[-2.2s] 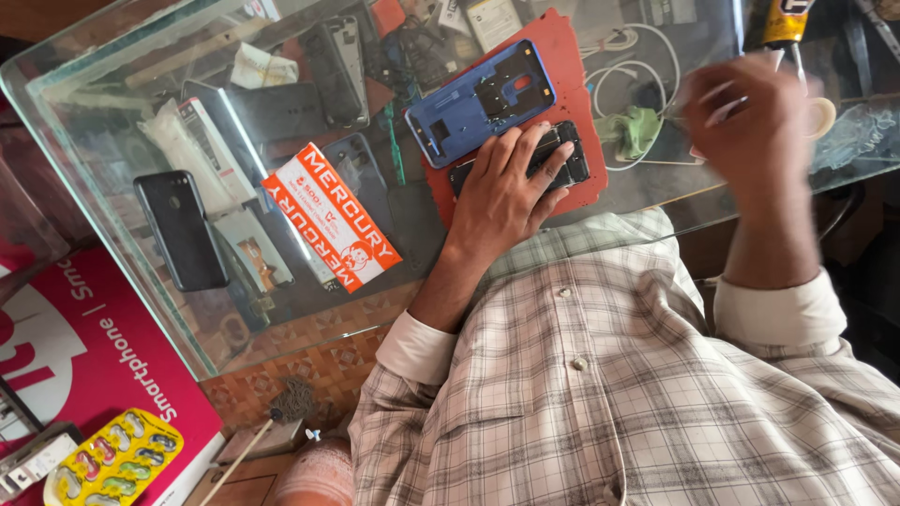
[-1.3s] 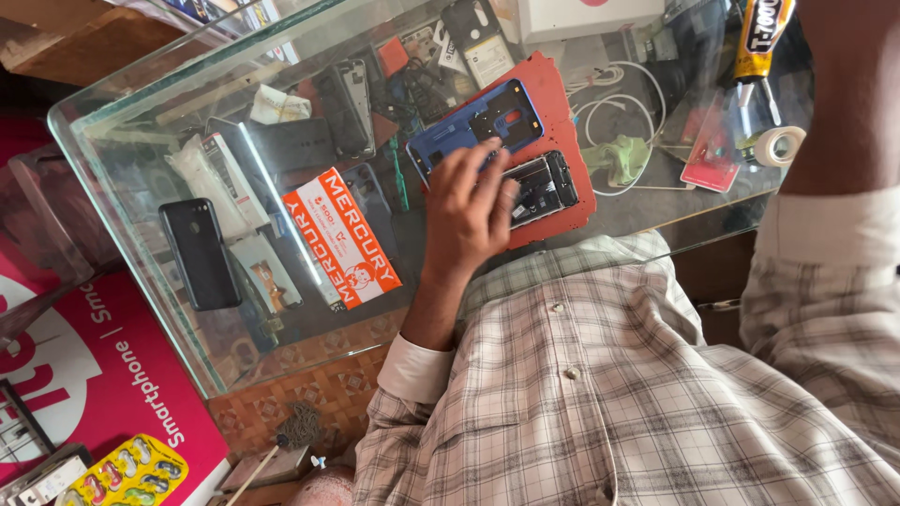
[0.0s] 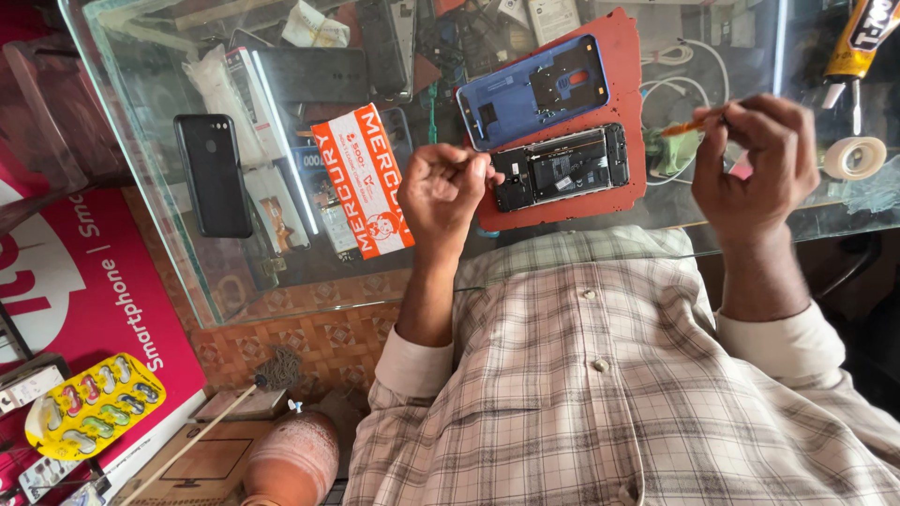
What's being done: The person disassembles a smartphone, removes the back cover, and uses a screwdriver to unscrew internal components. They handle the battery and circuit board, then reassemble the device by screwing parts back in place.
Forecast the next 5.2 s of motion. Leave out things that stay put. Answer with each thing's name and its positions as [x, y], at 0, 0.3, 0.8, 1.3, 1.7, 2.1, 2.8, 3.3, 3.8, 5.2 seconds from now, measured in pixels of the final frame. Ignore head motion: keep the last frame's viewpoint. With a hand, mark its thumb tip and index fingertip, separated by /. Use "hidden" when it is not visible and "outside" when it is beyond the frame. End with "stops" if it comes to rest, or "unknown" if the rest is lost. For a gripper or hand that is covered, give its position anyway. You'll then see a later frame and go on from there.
orange precision screwdriver: [692, 125] [681, 137] [598, 228] [572, 242] [552, 202] [547, 203] [544, 199] [543, 202] [541, 206] [531, 142]
left hand: [481, 163]/[463, 156] [489, 210]/[456, 203] [539, 231]/[507, 221] [541, 227]/[512, 218] [525, 215]/[514, 199] [518, 208]/[513, 188] [524, 198]/[508, 174] [529, 197]/[507, 175] [527, 198]/[509, 175] [493, 182]/[480, 174]
right hand: [724, 111]/[737, 108] [678, 149]/[721, 131] [587, 234]/[643, 222] [566, 239]/[580, 238] [558, 209]/[567, 201] [543, 211]/[562, 196] [540, 216]/[556, 197] [532, 211]/[550, 198] [551, 213]/[555, 205] [527, 160]/[566, 115]

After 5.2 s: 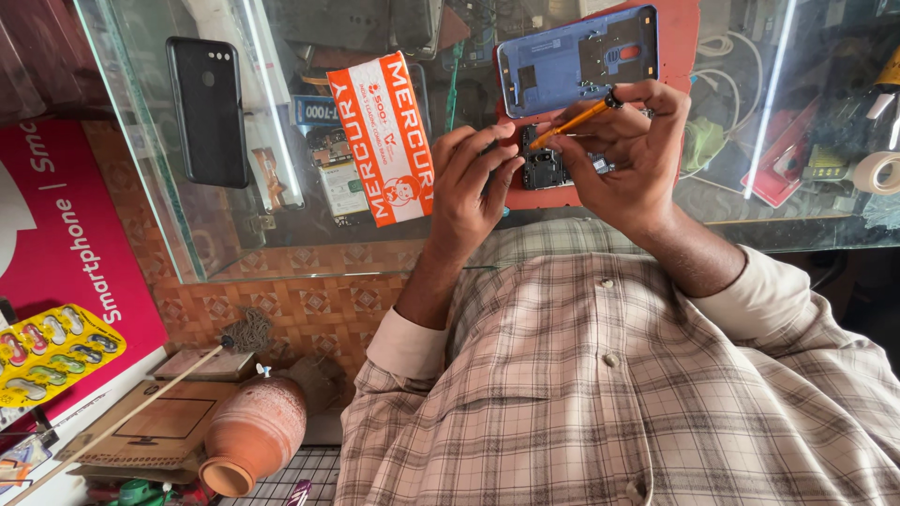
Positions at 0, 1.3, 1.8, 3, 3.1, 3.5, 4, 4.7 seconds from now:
orange precision screwdriver: [574, 121] [560, 171] [547, 150] [533, 133] [539, 130] [530, 132] [538, 134] [537, 141]
left hand: [521, 159]/[510, 148] [524, 174]/[515, 167] [519, 166]/[523, 143] [515, 167]/[522, 129] [511, 165]/[516, 134] [495, 168]/[510, 144] [507, 180]/[517, 167] [526, 188]/[535, 155]
right hand: [564, 140]/[620, 96] [554, 182]/[594, 158] [552, 154]/[555, 141] [527, 147]/[530, 119] [522, 149]/[531, 117] [530, 154]/[555, 120] [525, 147]/[556, 117] [541, 156]/[554, 132]

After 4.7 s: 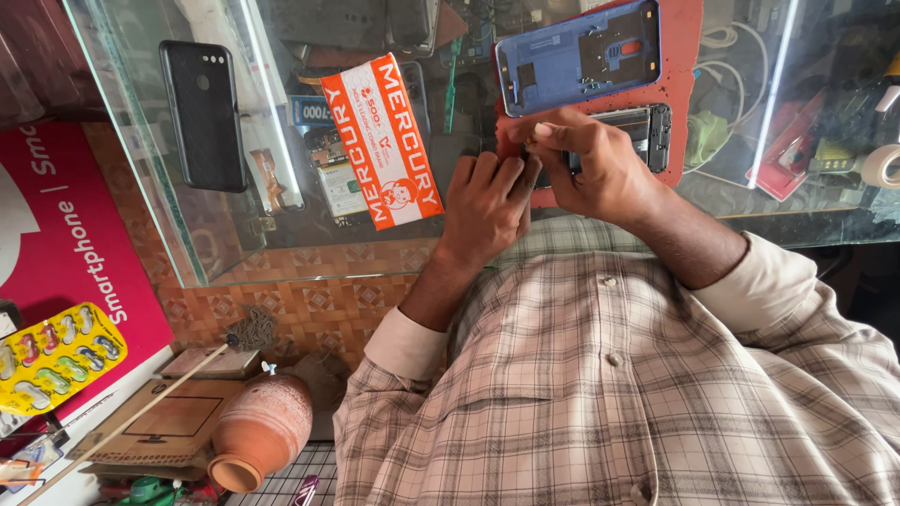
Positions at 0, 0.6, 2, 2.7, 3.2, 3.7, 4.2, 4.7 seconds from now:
orange precision screwdriver: [534, 139] [746, 94] [647, 223] [618, 220] [589, 130] [584, 125] [569, 125] [581, 115]
left hand: [524, 186]/[533, 153] [560, 89]/[560, 71] [569, 210]/[541, 189] [565, 197]/[536, 183] [533, 155]/[533, 128] [531, 160]/[533, 122] [535, 159]/[538, 121] [568, 188]/[551, 148]
right hand: [539, 154]/[551, 130] [709, 93]/[813, 83] [618, 223]/[700, 228] [597, 213]/[647, 206] [592, 139]/[621, 128] [588, 132]/[611, 118] [567, 132]/[592, 106] [564, 122]/[602, 95]

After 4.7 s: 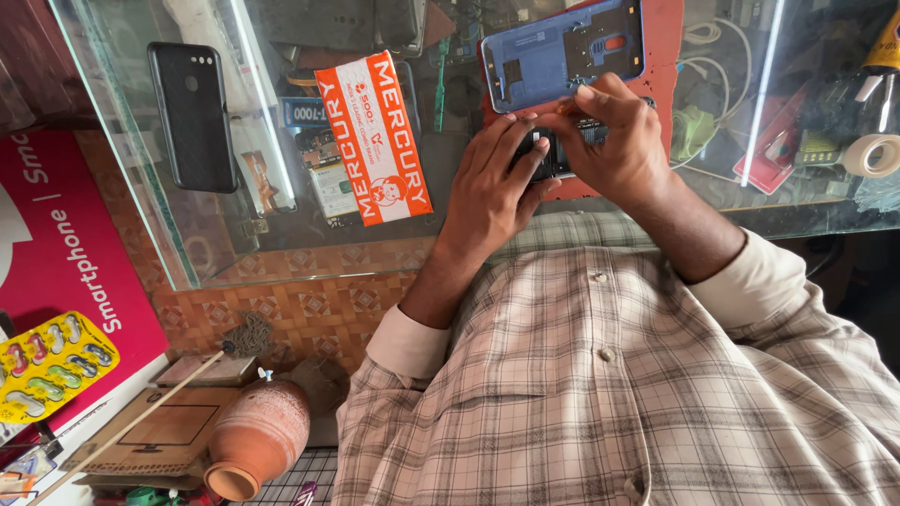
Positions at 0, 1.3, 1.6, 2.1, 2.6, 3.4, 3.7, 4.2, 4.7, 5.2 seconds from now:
black opened smartphone: [585, 139] [583, 135] [585, 137] [592, 144] [587, 118] [552, 126] [572, 143] [562, 151] [562, 164] [560, 166]
orange precision screwdriver: [568, 105] [563, 109] [566, 112] [771, 44] [742, 87] stops
left hand: [559, 181]/[541, 142] [553, 176]/[545, 132] [548, 187]/[545, 134] [548, 190]/[550, 143] [546, 132]/[539, 110] [498, 98]/[517, 70] [507, 90]/[550, 61] [577, 121]/[539, 74] [575, 124]/[544, 88] [579, 131]/[546, 93]
right hand: [553, 115]/[589, 85] [550, 116]/[561, 81] [555, 120]/[550, 101] [782, 73]/[783, 59] [599, 125]/[596, 100] [591, 163]/[572, 128] [611, 132]/[570, 116] [616, 155]/[587, 152] [606, 160]/[585, 162] [606, 163]/[584, 163]

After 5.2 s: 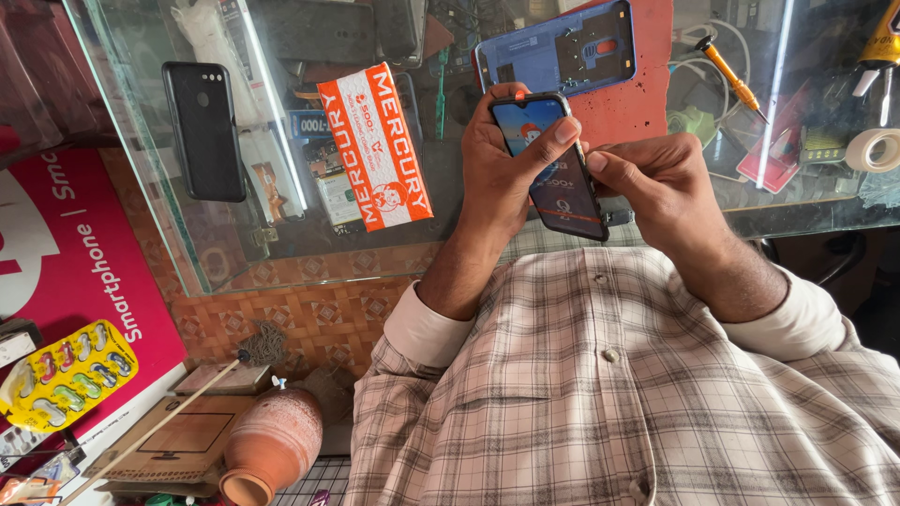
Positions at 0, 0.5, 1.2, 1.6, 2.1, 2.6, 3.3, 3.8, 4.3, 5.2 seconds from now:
black opened smartphone: [551, 164] [546, 154] [566, 150] [571, 149] [574, 146] [564, 146] [561, 143] [564, 147] [553, 151] [546, 153]
small black plastic speaker cover: hidden hidden [598, 221] [598, 221] [671, 185] [646, 147] [620, 133] [627, 137] [616, 141] [609, 145]
left hand: [568, 129]/[536, 93] [554, 130]/[518, 99] [566, 192]/[549, 160] [572, 198]/[558, 158] [605, 188]/[596, 136] [598, 168]/[599, 134] [593, 166]/[611, 127] [588, 173]/[612, 125] [596, 184]/[607, 128] [604, 165]/[601, 136]
right hand: [598, 160]/[578, 160] [577, 195]/[572, 158] [606, 189]/[591, 166] [628, 233]/[623, 198] [650, 192]/[664, 179] [647, 166]/[660, 151] [616, 167]/[619, 143] [633, 170]/[625, 140] [624, 179]/[613, 146] [618, 112]/[625, 119]

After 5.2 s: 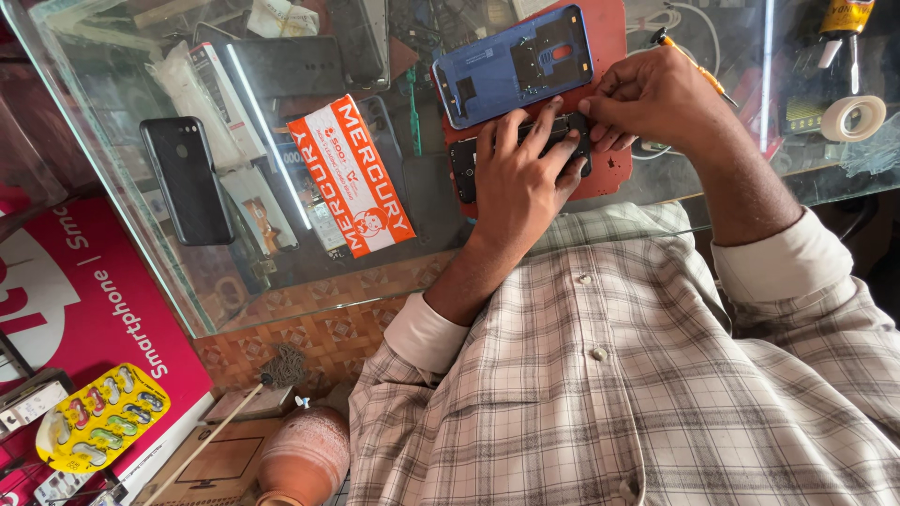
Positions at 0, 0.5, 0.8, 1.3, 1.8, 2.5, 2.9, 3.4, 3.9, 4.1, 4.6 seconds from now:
orange precision screwdriver: [699, 70] [691, 70] [681, 77] [710, 84] [657, 193] [622, 164] [612, 157] stops
left hand: [580, 163]/[573, 135] [513, 105]/[521, 85] [510, 96]/[512, 99] [499, 93]/[483, 88] [572, 192]/[535, 175] [576, 169]/[573, 138] [560, 177]/[575, 135] [579, 171]/[574, 140] [578, 167]/[570, 139] [587, 174]/[571, 139] [527, 97]/[533, 76]
right hand: [588, 108]/[596, 113] [687, 106]/[706, 77] [699, 106]/[703, 100] [689, 108]/[765, 56] [632, 192]/[718, 188] [617, 164]/[650, 154] [613, 160]/[643, 149] [597, 153]/[644, 130] [595, 155]/[635, 131] [600, 161]/[635, 141] [587, 167]/[642, 139]

